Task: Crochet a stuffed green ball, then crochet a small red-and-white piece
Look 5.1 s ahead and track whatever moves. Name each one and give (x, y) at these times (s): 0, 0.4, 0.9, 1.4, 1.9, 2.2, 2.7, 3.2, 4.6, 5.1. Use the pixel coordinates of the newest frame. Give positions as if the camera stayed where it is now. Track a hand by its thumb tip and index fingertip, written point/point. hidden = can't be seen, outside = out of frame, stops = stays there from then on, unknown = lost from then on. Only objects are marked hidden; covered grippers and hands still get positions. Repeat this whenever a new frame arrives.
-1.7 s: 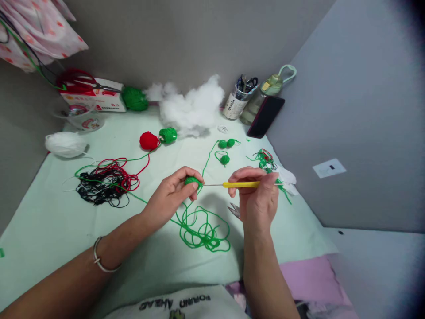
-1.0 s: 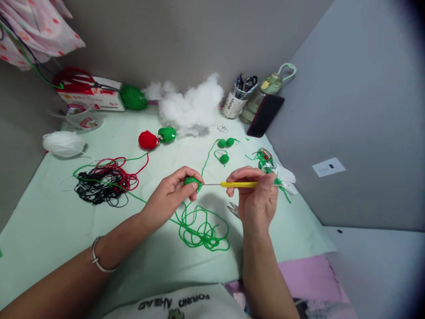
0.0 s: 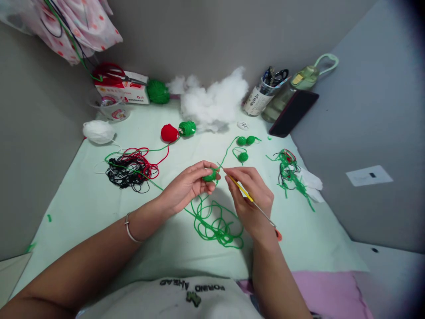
green crocheted ball in progress: (211, 175) (211, 176) (213, 180) (238, 165) (244, 167) (246, 172) (248, 169) (250, 166) (266, 176) (255, 173)
yellow-handled crochet hook: (244, 191) (263, 172) (265, 173) (277, 169) (283, 173) (280, 177) (283, 162) (277, 171) (300, 170) (298, 183)
left hand: (214, 170)/(218, 170) (218, 168)/(218, 172) (221, 174)/(219, 177) (243, 155)/(248, 161) (248, 154)/(257, 160) (246, 170)/(252, 169) (259, 169)/(264, 171) (247, 161)/(244, 157) (256, 170)/(238, 164) (249, 167)/(252, 144)
right hand: (228, 181)/(222, 171) (254, 165)/(241, 167) (257, 164)/(241, 169) (266, 160)/(257, 160) (270, 164)/(262, 161) (263, 169)/(255, 164) (277, 158)/(268, 157) (261, 162)/(252, 158) (282, 160)/(267, 160) (269, 164)/(267, 157)

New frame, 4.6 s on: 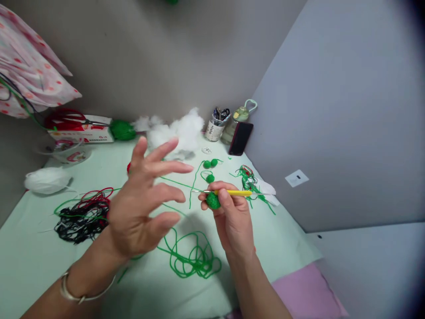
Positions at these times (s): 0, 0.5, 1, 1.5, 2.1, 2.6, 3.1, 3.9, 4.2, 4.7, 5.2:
green crocheted ball in progress: (213, 201) (208, 200) (200, 197) (199, 198) (196, 198) (195, 201) (190, 199) (193, 197) (200, 196) (190, 199) (199, 202)
yellow-handled crochet hook: (234, 192) (236, 202) (231, 204) (231, 191) (233, 187) (237, 189) (230, 207) (232, 207) (217, 239) (236, 194) (227, 209)
left hand: (187, 207)/(187, 199) (202, 195)/(205, 174) (202, 196)/(202, 171) (203, 205)/(199, 168) (199, 204)/(202, 174) (198, 205)/(206, 180) (192, 203)/(201, 193) (198, 201)/(201, 182) (202, 195)/(202, 177) (193, 204)/(202, 180) (202, 202)/(205, 179)
right hand: (221, 187)/(213, 188) (217, 190)/(211, 186) (212, 194)/(210, 190) (219, 189)/(213, 193) (225, 185)/(217, 188) (225, 190)/(215, 194) (210, 202)/(201, 202) (208, 202)/(200, 198) (203, 212)/(198, 205) (224, 193)/(216, 195) (207, 200)/(202, 193)

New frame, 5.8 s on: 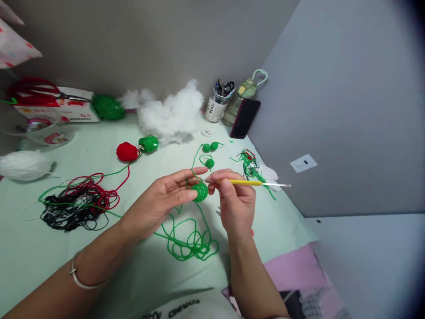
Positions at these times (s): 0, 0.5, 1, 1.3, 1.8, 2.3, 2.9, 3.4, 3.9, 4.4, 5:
green crocheted ball in progress: (200, 191) (197, 191) (193, 185) (193, 187) (196, 192) (193, 193) (191, 195) (190, 197) (201, 191) (186, 189) (199, 194)
yellow-handled crochet hook: (242, 183) (240, 183) (247, 182) (246, 182) (238, 190) (238, 182) (241, 184) (231, 190) (214, 238) (244, 191) (237, 192)
left hand: (200, 191)/(207, 170) (200, 188)/(207, 173) (194, 177)/(202, 178) (194, 178)/(202, 179) (203, 196)/(205, 173) (203, 201)/(205, 170) (202, 202)/(208, 177) (201, 202)/(206, 178) (202, 188)/(207, 171) (197, 193)/(199, 164) (201, 199)/(205, 171)
right hand: (222, 179)/(215, 180) (220, 179)/(213, 177) (231, 176)/(222, 178) (228, 176)/(220, 177) (214, 185)/(205, 184) (219, 181)/(210, 184) (219, 186)/(207, 190) (209, 193)/(200, 196) (198, 202)/(194, 196) (223, 185)/(215, 186) (212, 186)/(206, 185)

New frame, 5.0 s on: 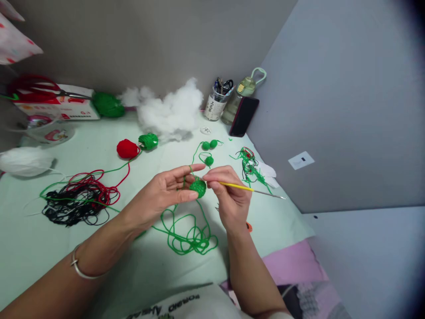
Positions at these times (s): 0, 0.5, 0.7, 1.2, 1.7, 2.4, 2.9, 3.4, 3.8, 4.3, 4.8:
green crocheted ball in progress: (198, 188) (191, 192) (193, 191) (198, 189) (194, 191) (190, 193) (190, 189) (199, 189) (189, 183) (181, 181) (195, 182)
yellow-handled crochet hook: (235, 185) (228, 187) (230, 186) (235, 185) (234, 180) (236, 174) (230, 198) (222, 235) (243, 190) (234, 176) (242, 190)
left hand: (200, 192)/(204, 166) (197, 199)/(200, 161) (200, 195)/(200, 160) (199, 186)/(205, 163) (200, 198)/(205, 166) (204, 202)/(203, 166) (202, 193)/(199, 162) (199, 181)/(202, 160) (192, 180)/(197, 156) (186, 181)/(197, 157) (194, 176)/(206, 168)
right hand: (211, 180)/(204, 178) (205, 186)/(198, 185) (203, 185)/(195, 181) (213, 180)/(205, 177) (214, 178)/(205, 180) (219, 177)/(209, 183) (208, 190)/(197, 189) (207, 197)/(199, 188) (222, 184)/(214, 180) (223, 171)/(214, 174) (220, 181)/(212, 177)

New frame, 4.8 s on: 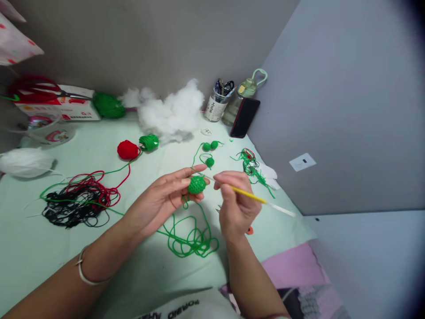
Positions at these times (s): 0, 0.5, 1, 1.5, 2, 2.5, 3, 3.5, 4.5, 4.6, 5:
green crocheted ball in progress: (197, 184) (198, 188) (196, 196) (195, 191) (192, 192) (191, 192) (191, 180) (196, 188) (194, 186) (194, 187) (196, 191)
yellow-handled crochet hook: (245, 193) (238, 186) (230, 178) (237, 175) (238, 177) (235, 179) (219, 216) (230, 226) (234, 188) (231, 198) (232, 183)
left hand: (196, 179)/(207, 170) (204, 196)/(207, 166) (205, 201)/(214, 176) (202, 196)/(206, 159) (197, 198)/(210, 172) (191, 197)/(207, 178) (194, 180)/(196, 159) (202, 186)/(207, 166) (197, 187)/(201, 160) (198, 188)/(201, 161) (201, 189)/(205, 163)
right hand: (222, 184)/(214, 179) (215, 181)/(208, 180) (215, 177)/(209, 180) (221, 175)/(211, 178) (221, 179)/(211, 183) (216, 181)/(205, 186) (201, 193)/(191, 185) (209, 198)/(198, 194) (210, 183)/(202, 182) (209, 186)/(201, 183) (212, 182)/(204, 180)

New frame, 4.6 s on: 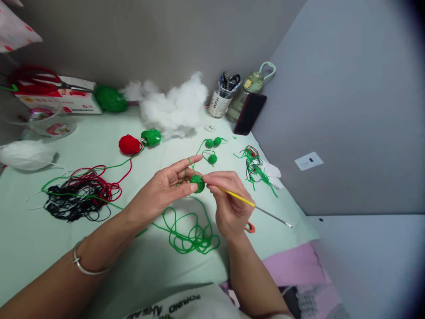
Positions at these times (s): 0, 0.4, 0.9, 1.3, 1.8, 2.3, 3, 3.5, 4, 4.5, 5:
yellow-handled crochet hook: (236, 196) (237, 181) (235, 196) (240, 195) (243, 180) (240, 176) (244, 176) (222, 215) (218, 217) (243, 193) (233, 191)
left hand: (201, 185)/(204, 157) (204, 187)/(208, 159) (203, 183)/(208, 163) (202, 180)/(215, 167) (203, 185)/(212, 163) (210, 193)/(209, 166) (204, 191)/(210, 167) (201, 180)/(203, 161) (201, 180)/(197, 157) (199, 179)/(202, 158) (203, 176)/(207, 160)
right hand: (212, 183)/(204, 180) (216, 179)/(208, 177) (209, 184)/(199, 178) (215, 183)/(208, 178) (224, 176)/(216, 176) (219, 173)/(213, 173) (225, 177)/(215, 179) (203, 192)/(193, 185) (205, 191)/(195, 183) (219, 183)/(212, 180) (211, 180)/(202, 174)

